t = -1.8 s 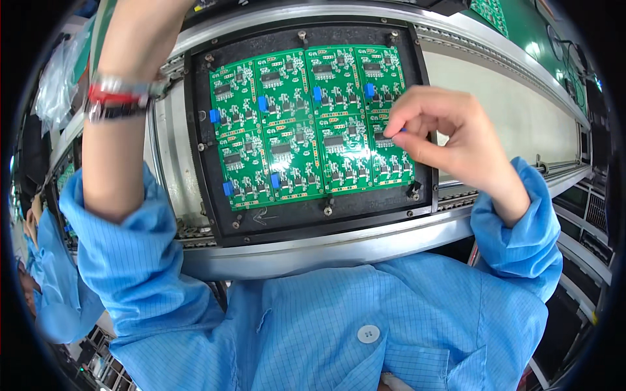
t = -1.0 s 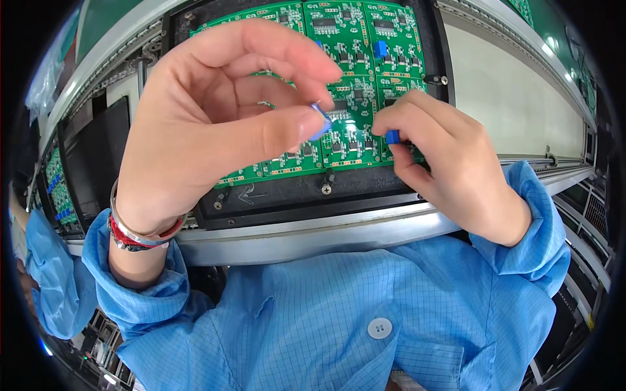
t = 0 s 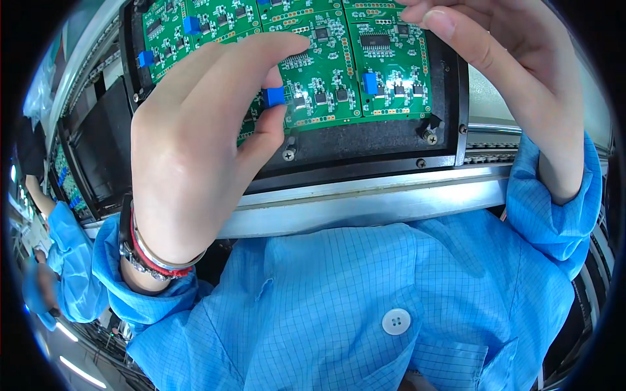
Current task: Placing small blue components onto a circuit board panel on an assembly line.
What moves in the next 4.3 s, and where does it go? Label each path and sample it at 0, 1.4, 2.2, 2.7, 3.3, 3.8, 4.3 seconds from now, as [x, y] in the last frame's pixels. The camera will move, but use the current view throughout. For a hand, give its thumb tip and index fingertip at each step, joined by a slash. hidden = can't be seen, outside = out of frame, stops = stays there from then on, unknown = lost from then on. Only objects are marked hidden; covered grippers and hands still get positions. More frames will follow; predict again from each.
black carrier tray with green circuit panel: [298, 51] [91, 184] [75, 249] hidden hidden hidden hidden
black carrier tray with green circuit panel: hidden [206, 350] [225, 273] [185, 350] [427, 64] [469, 57] [448, 9]
small blue component: [274, 96] [90, 289] [90, 289] [90, 289] hidden hidden hidden
left hand: [253, 105]/[294, 48] [54, 214]/[39, 198] [166, 279]/[176, 284] [120, 350]/[121, 347] [557, 212]/[566, 192] outside outside

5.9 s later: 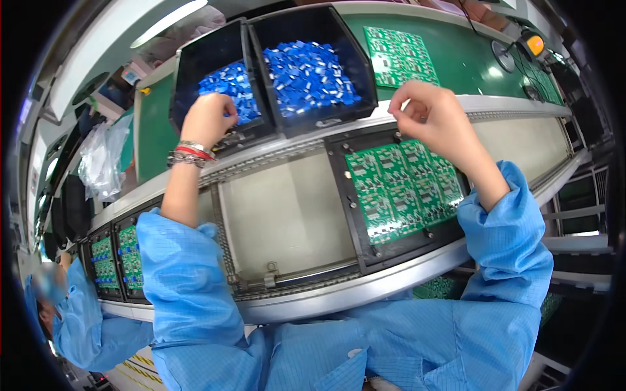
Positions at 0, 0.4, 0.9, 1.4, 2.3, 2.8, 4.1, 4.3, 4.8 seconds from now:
small blue component: [396, 115] [384, 174] [381, 180] [366, 183] [349, 192] stops
small blue component: hidden [275, 130] [338, 190] [329, 193] [314, 203] [306, 208] stops
small blue component: hidden hidden hidden hidden hidden hidden [334, 253] [331, 258] [322, 261]
small blue component: hidden hidden hidden hidden hidden hidden [281, 241] [285, 258] [295, 264]
left hand: [234, 119]/[230, 115] [271, 135]/[265, 128] [334, 194]/[340, 186] [327, 198]/[335, 180] [320, 200]/[329, 185] [234, 119]/[235, 109] [292, 237]/[297, 228] [297, 253]/[300, 246] [300, 266]/[304, 255]
right hand: [397, 109]/[394, 102] [389, 180]/[382, 172] [384, 187]/[377, 175] [368, 193]/[354, 173] [354, 125]/[336, 102] [329, 109]/[325, 107] [361, 249]/[347, 235] [359, 251]/[345, 239] [353, 249]/[333, 224]

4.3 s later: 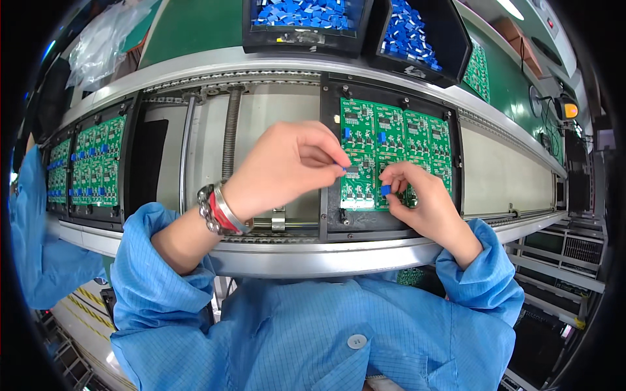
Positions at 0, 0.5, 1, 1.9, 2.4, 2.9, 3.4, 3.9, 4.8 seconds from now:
small blue component: [346, 169] [348, 185] [332, 183] [297, 178] stops
small blue component: hidden hidden hidden hidden [427, 89] [408, 139] [405, 134] [371, 125] [371, 125]
small blue component: hidden hidden hidden hidden hidden outside [349, 99] [351, 125] hidden
left hand: [337, 176]/[345, 168] [330, 195]/[346, 181] [328, 207]/[339, 193] [346, 30]/[345, 31] [301, 23]/[303, 19] [328, 5]/outside [349, 108]/[355, 94] [348, 135]/[360, 114] [326, 127]/[355, 106]
right hand: [393, 198]/[386, 179] [399, 191]/[393, 154] [428, 63]/[417, 27] [446, 67]/[445, 54] [430, 81]/[431, 79] [413, 145]/[407, 134] [409, 145]/[404, 128] [415, 98]/[408, 72] [391, 31]/[384, 23]

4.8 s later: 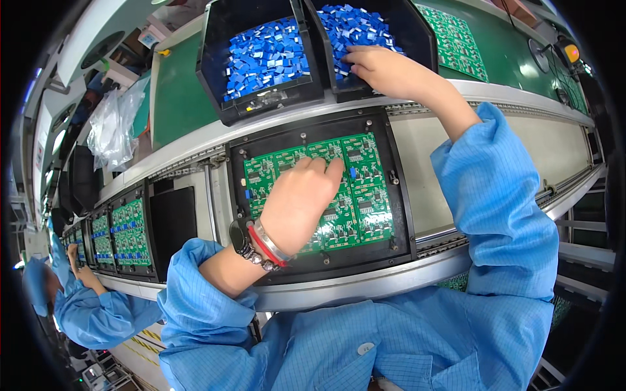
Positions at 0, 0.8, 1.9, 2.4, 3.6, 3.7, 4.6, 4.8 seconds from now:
black carrier tray with green circuit panel: [321, 195] [321, 195] [321, 195] [321, 195] [255, 215] [236, 218] [187, 208] [187, 208]
black slotted carrier tray: [232, 367] [232, 367] [232, 367] [232, 367] [232, 367] [232, 367] [317, 319] [365, 230]
small blue component: hidden hidden [373, 211] [364, 218] [309, 198] [309, 198] hidden hidden
small blue component: hidden hidden [298, 215] [316, 232] hidden hidden hidden hidden
left hand: [313, 189]/[333, 162] [285, 78]/[284, 72] [295, 216]/[308, 207] [313, 239]/[320, 228] [158, 300]/[153, 289] [157, 327]/[156, 325] [264, 378]/[250, 373] [427, 286]/[429, 272]
right hand: [352, 68]/[345, 60] [386, 75]/[385, 71] [379, 223]/[366, 218] [366, 229]/[354, 222] [330, 175]/[330, 147] [308, 178]/[305, 147] [354, 234]/[304, 181] [466, 285]/[414, 228]

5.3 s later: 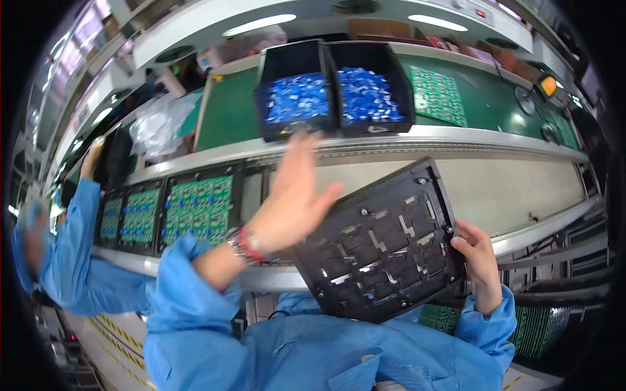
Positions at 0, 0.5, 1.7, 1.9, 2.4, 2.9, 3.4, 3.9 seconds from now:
black slotted carrier tray: [377, 244] [392, 210] [398, 191] [402, 178] [411, 176] [366, 196] stops
green circuit board panel: hidden hidden hidden hidden [556, 310] [506, 325] [424, 214] [385, 233]
left hand: [340, 189]/[327, 143] [328, 205]/[332, 201] [317, 187]/[319, 178] [335, 174]/[332, 163] [343, 183]/[341, 166] [337, 178]/[333, 148] [348, 208]/[357, 178] [316, 201]/[328, 183]
right hand: [453, 241]/[451, 217] [452, 203]/[448, 196] [452, 185]/[451, 177] [518, 224]/[511, 212] [548, 324]/[535, 316] [474, 345]/[485, 336] [400, 265]/[406, 245] [434, 246]/[447, 208]

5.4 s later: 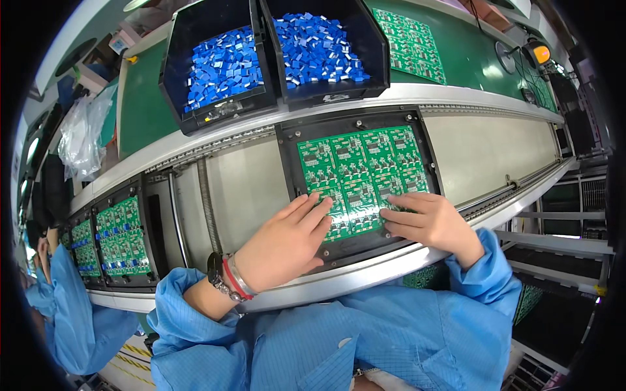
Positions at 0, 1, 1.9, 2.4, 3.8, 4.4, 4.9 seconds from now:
green circuit board panel: [362, 182] [361, 159] [414, 168] stops
small blue component: hidden hidden hidden hidden [385, 86] [399, 148] [393, 156]
small blue component: hidden hidden hidden hidden hidden [238, 53] [347, 156]
left hand: [322, 261]/[330, 221] [308, 238]/[311, 216] [278, 156]/[281, 141] [269, 210]/[251, 167] [244, 87]/[242, 82] [240, 55]/[233, 54] [338, 158]/[346, 144]
right hand: [402, 233]/[395, 222] [430, 217]/[433, 200] [344, 125]/[348, 124] [388, 116]/[393, 109] [388, 90]/[382, 88] [403, 151]/[396, 147] [398, 163]/[391, 151]

